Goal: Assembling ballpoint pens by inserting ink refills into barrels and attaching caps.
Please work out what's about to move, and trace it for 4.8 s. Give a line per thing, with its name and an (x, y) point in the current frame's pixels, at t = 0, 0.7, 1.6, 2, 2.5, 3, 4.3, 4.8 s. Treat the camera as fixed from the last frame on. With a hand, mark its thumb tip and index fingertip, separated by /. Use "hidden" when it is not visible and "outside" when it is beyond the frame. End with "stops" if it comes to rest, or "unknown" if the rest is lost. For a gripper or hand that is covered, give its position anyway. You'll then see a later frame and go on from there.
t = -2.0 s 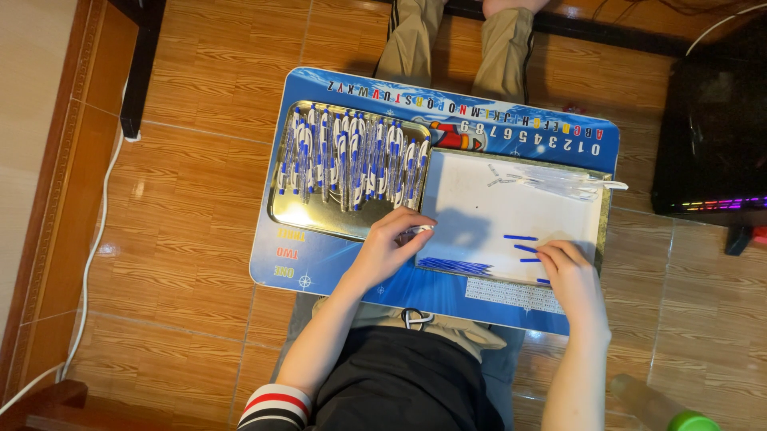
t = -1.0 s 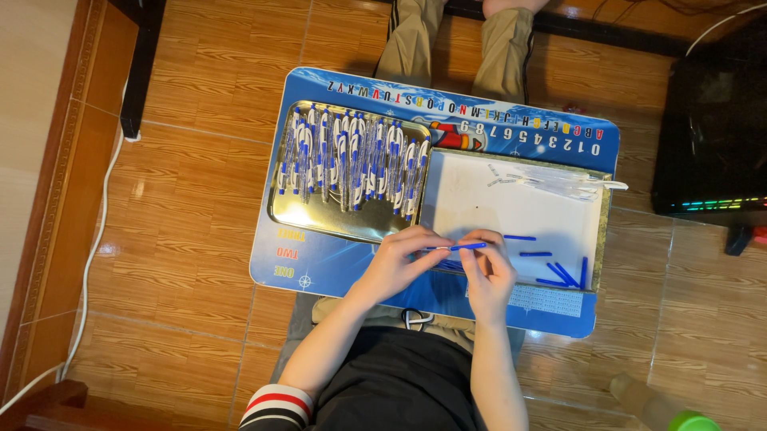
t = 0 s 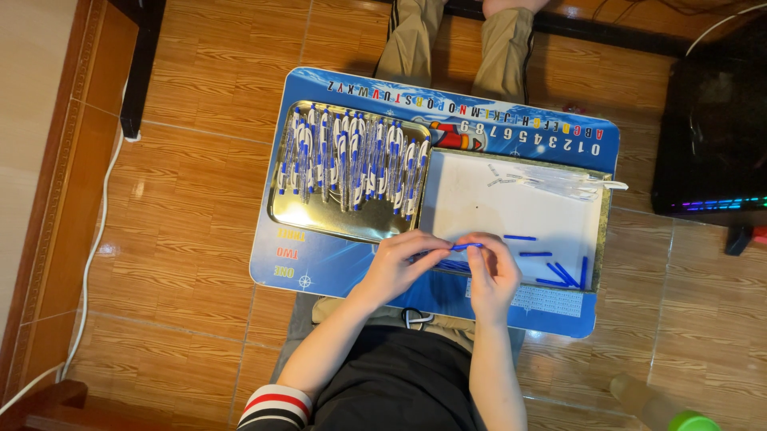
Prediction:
clear pen barrel with white clip: (431, 250) (430, 243) (313, 159) (307, 168) hidden hidden hidden hidden
blue pen cap: (465, 247) (448, 235) hidden hidden hidden hidden hidden hidden
clear pen barrel with white clip: hidden (546, 187) (546, 187) (546, 187) (546, 187) (546, 189) (408, 239) (429, 261)
left hand: (447, 251)/(452, 248) (446, 249)/(451, 222) (310, 170)/(308, 166) (311, 169)/(307, 167) (436, 232)/(439, 224) (440, 238)/(444, 232) (406, 234)/(411, 233) (446, 262)/(446, 262)
right hand: (469, 245)/(469, 239) (472, 240)/(469, 220) (471, 236)/(463, 225) (469, 235)/(459, 229) (467, 236)/(459, 229) (527, 214)/(543, 194) (444, 204)/(443, 204) (432, 189)/(433, 172)

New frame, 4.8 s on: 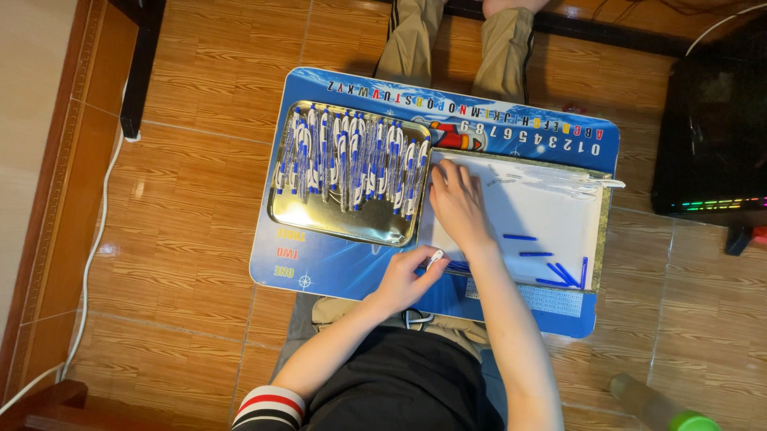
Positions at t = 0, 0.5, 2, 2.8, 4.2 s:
small metal spring: (493, 183) (493, 183) (491, 183) (484, 200) (461, 247)
left hand: (446, 262)/(447, 261) (446, 261)/(447, 262) (447, 260)/(444, 264) (447, 259)/(446, 264) (454, 256)/(456, 248)
right hand: (433, 188)/(433, 172) (436, 184)/(433, 169) (466, 207)/(476, 188) (472, 224)/(468, 207) (463, 247)/(472, 227)

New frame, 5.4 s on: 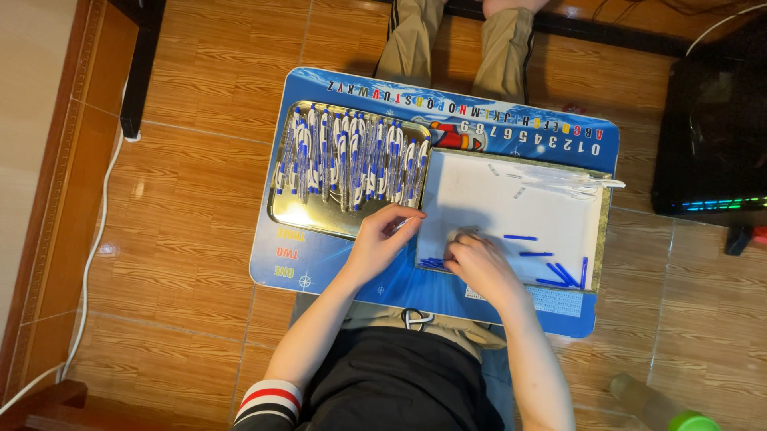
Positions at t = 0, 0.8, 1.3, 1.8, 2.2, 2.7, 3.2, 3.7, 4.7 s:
clear pen barrel with white clip: (400, 223) (403, 227) (413, 243) (419, 247) (416, 245) (414, 242) (416, 243) (415, 243) (424, 253)
thin blue ink refill: (455, 262) (444, 233) (468, 239) (481, 237) (469, 238) hidden hidden hidden hidden
blue pen cap: (520, 237) (520, 237) (520, 237) hidden hidden hidden (520, 243) (513, 236) (462, 251)
left hand: (420, 220)/(425, 216) (420, 225)/(428, 223) (433, 244)/(442, 242) (441, 252)/(447, 246) (438, 247)/(444, 243) (436, 241)/(441, 236) (439, 242)/(444, 237) (439, 242)/(444, 237) (444, 257)/(449, 248)
right hand: (448, 263)/(454, 264) (451, 249)/(442, 218) (469, 230)/(483, 206) (501, 225)/(521, 223) (510, 227)/(524, 229) (483, 237)/(497, 219) (521, 253)/(527, 247) (513, 245)/(518, 242) (451, 250)/(451, 248)

